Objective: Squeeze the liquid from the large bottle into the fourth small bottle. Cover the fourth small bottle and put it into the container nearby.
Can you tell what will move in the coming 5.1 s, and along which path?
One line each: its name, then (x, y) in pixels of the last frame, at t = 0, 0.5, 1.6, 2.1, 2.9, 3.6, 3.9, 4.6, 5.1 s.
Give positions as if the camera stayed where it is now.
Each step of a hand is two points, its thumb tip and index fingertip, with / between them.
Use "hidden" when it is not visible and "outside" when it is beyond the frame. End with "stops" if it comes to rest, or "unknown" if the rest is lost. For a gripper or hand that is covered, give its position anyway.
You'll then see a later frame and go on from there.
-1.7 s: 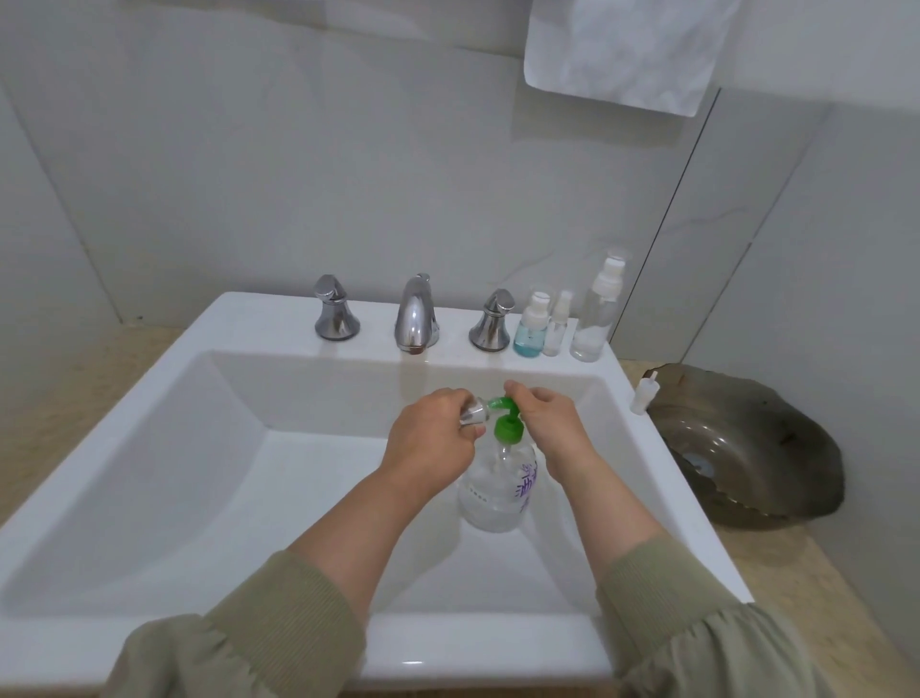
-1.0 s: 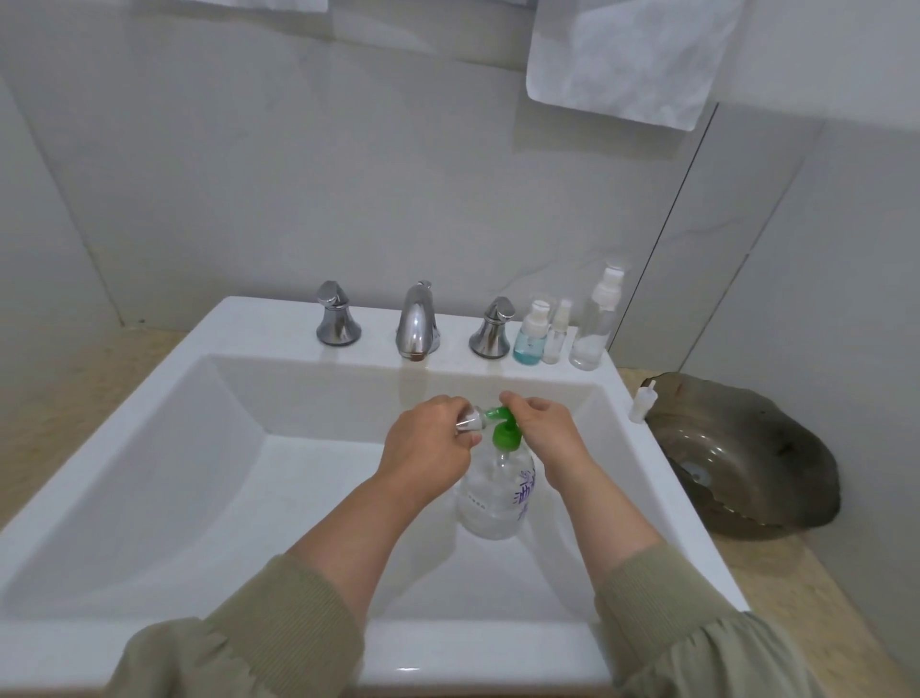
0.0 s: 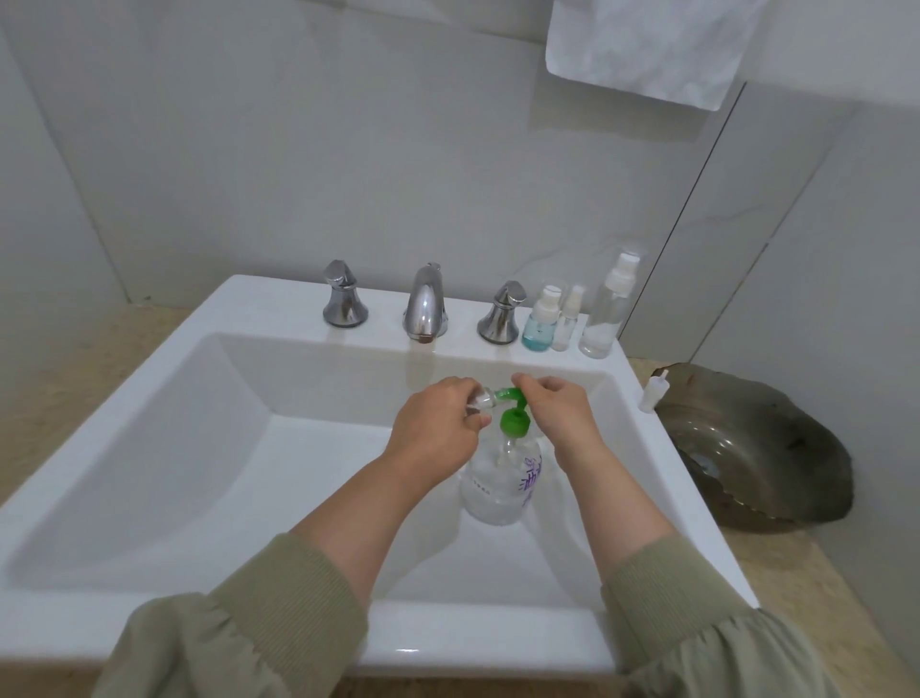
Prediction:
small clear bottle: (480, 400) (477, 403) (477, 403) (477, 402) (472, 404) (476, 413) (476, 417) (473, 419) (464, 425)
left hand: (484, 404)/(481, 392) (480, 410)/(478, 400) (480, 412)/(479, 399) (479, 408)/(479, 394) (474, 412)/(476, 400) (482, 420)/(481, 411) (481, 427)/(480, 417) (477, 430)/(480, 418) (469, 430)/(473, 421)
right hand: (514, 373)/(514, 389) (509, 373)/(506, 398) (509, 375)/(512, 382) (509, 372)/(510, 387) (503, 377)/(503, 396) (507, 374)/(509, 388) (505, 378)/(507, 395) (506, 372)/(509, 386) (599, 369)/(605, 352)

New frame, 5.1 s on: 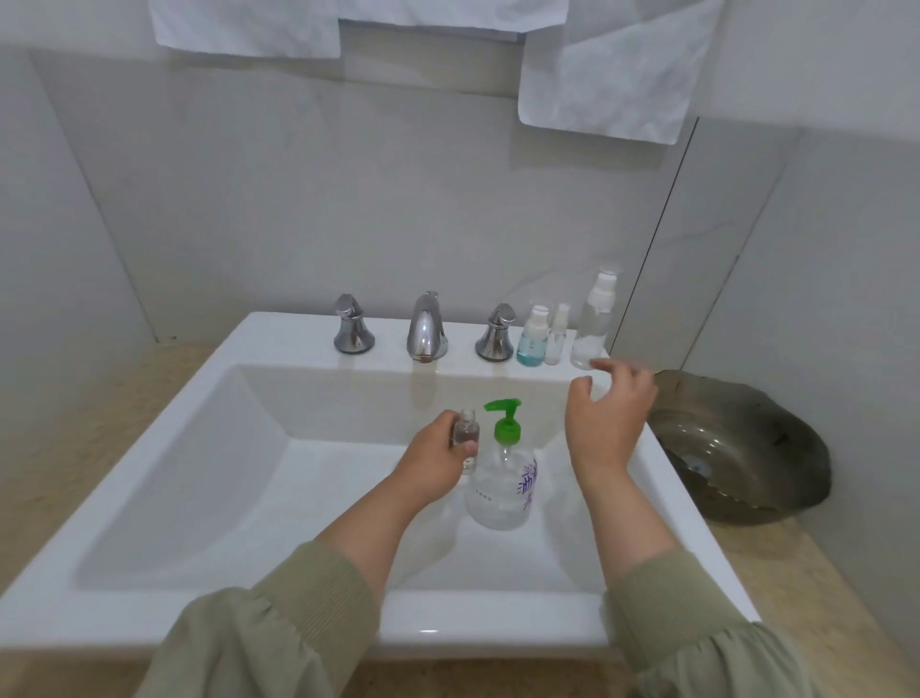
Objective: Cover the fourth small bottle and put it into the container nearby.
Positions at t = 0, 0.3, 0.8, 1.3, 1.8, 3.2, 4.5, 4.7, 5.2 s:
small clear bottle: (466, 436) (466, 428) (473, 425) (473, 422) (482, 437) (485, 450) (486, 445) stops
white spray cap: (639, 391) (641, 389) (630, 391) (536, 380) (531, 383) (517, 400) (517, 397) (520, 394) (512, 393)
left hand: (471, 440)/(473, 431) (470, 430)/(474, 415) (480, 427)/(480, 408) (484, 429)/(484, 409) (495, 444)/(499, 427) (492, 427)/(515, 445) (493, 420)/(518, 437) (495, 426)/(514, 430) (493, 419)/(511, 423)
right hand: (585, 377)/(590, 362) (613, 397)/(669, 374) (635, 405)/(641, 382) (526, 388)/(540, 368) (530, 387)/(530, 366) (515, 413)/(508, 383) (518, 410)/(506, 378) (504, 406)/(505, 386) (506, 405)/(503, 370)

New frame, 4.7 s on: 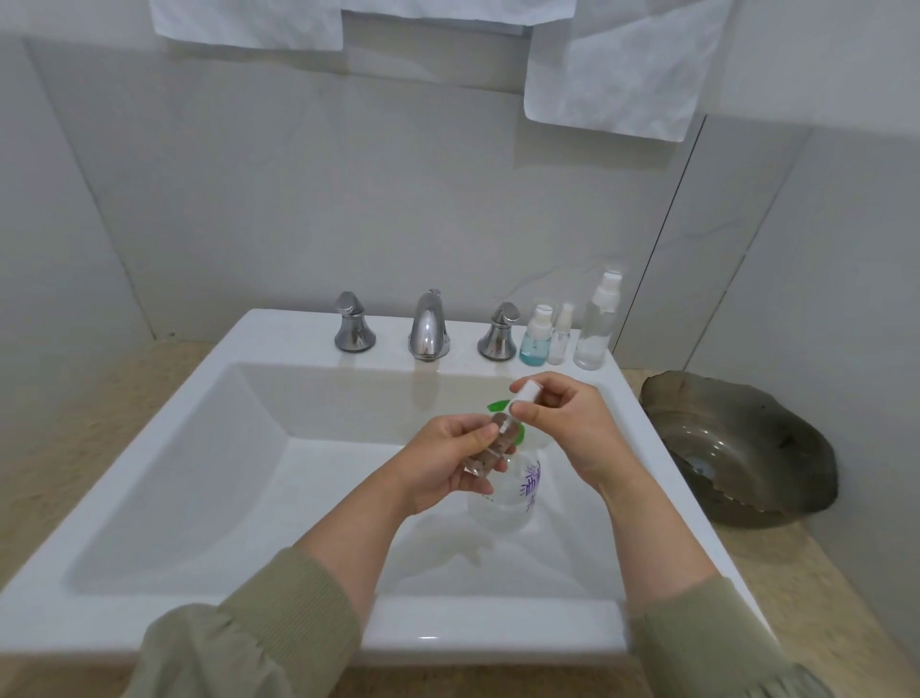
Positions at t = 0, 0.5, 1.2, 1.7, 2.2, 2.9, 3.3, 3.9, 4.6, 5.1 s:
small clear bottle: (490, 446) (487, 443) (489, 445) (493, 431) (508, 424) (688, 405) (685, 463) (669, 457) stops
white spray cap: (525, 396) (517, 394) (520, 397) (524, 396) (537, 392) (716, 365) (692, 428) (659, 436) stops
tall clear spray bottle: (598, 321) (598, 321) (598, 321) (598, 321) (598, 321) (598, 321) (598, 321) (598, 321) (682, 351) (701, 456)
left hand: (499, 428)/(518, 432) (496, 420)/(515, 425) (497, 422)/(516, 428) (498, 442)/(508, 434) (519, 435)/(515, 414) (622, 410)/(622, 390) (627, 413)/(630, 397) (575, 373)/(554, 335) (607, 402)/(595, 358) (616, 408)/(602, 365)
right hand: (508, 408)/(510, 387) (510, 406)/(507, 371) (513, 408)/(508, 382) (515, 405)/(515, 389) (527, 395)/(527, 381) (711, 364)/(719, 356) (680, 434)/(690, 436) (608, 331)/(619, 300) (667, 346)/(697, 334) (680, 451)/(703, 446)

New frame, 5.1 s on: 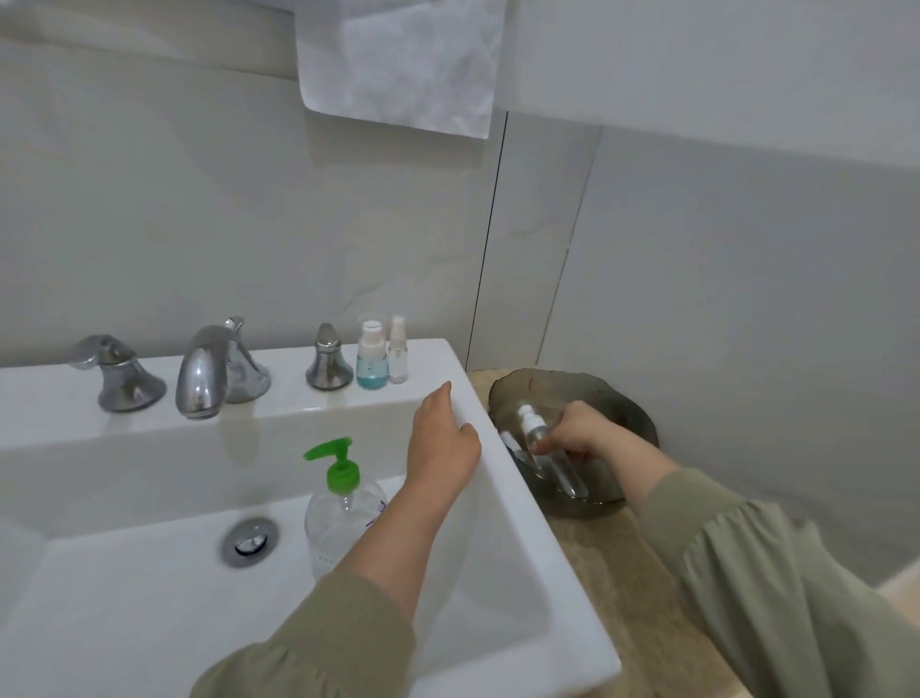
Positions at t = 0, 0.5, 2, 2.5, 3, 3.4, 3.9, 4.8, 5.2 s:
small blue spray bottle: (372, 355) (372, 355) (398, 363) (458, 380) (475, 383) (492, 392) (538, 378) (592, 466) hidden
slim clear spray bottle: (398, 350) (398, 350) (421, 355) (544, 378) (575, 465) (572, 460) (572, 460) (572, 460) hidden
left hand: (459, 424)/(442, 378) (427, 409)/(398, 358) (409, 387)/(384, 358) (466, 395)/(454, 386) (476, 393)/(470, 386) (494, 405)/(480, 389) (510, 409)/(489, 385) (482, 411)/(486, 384) (377, 477)/(397, 470)
right hand: (531, 451)/(552, 440) (521, 391)/(536, 396) (407, 340)/(401, 328) (531, 350)/(537, 354) (551, 432)/(570, 448) (539, 376)/(528, 378) (552, 350)/(543, 346) (565, 425)/(576, 428) (477, 387)/(467, 399)

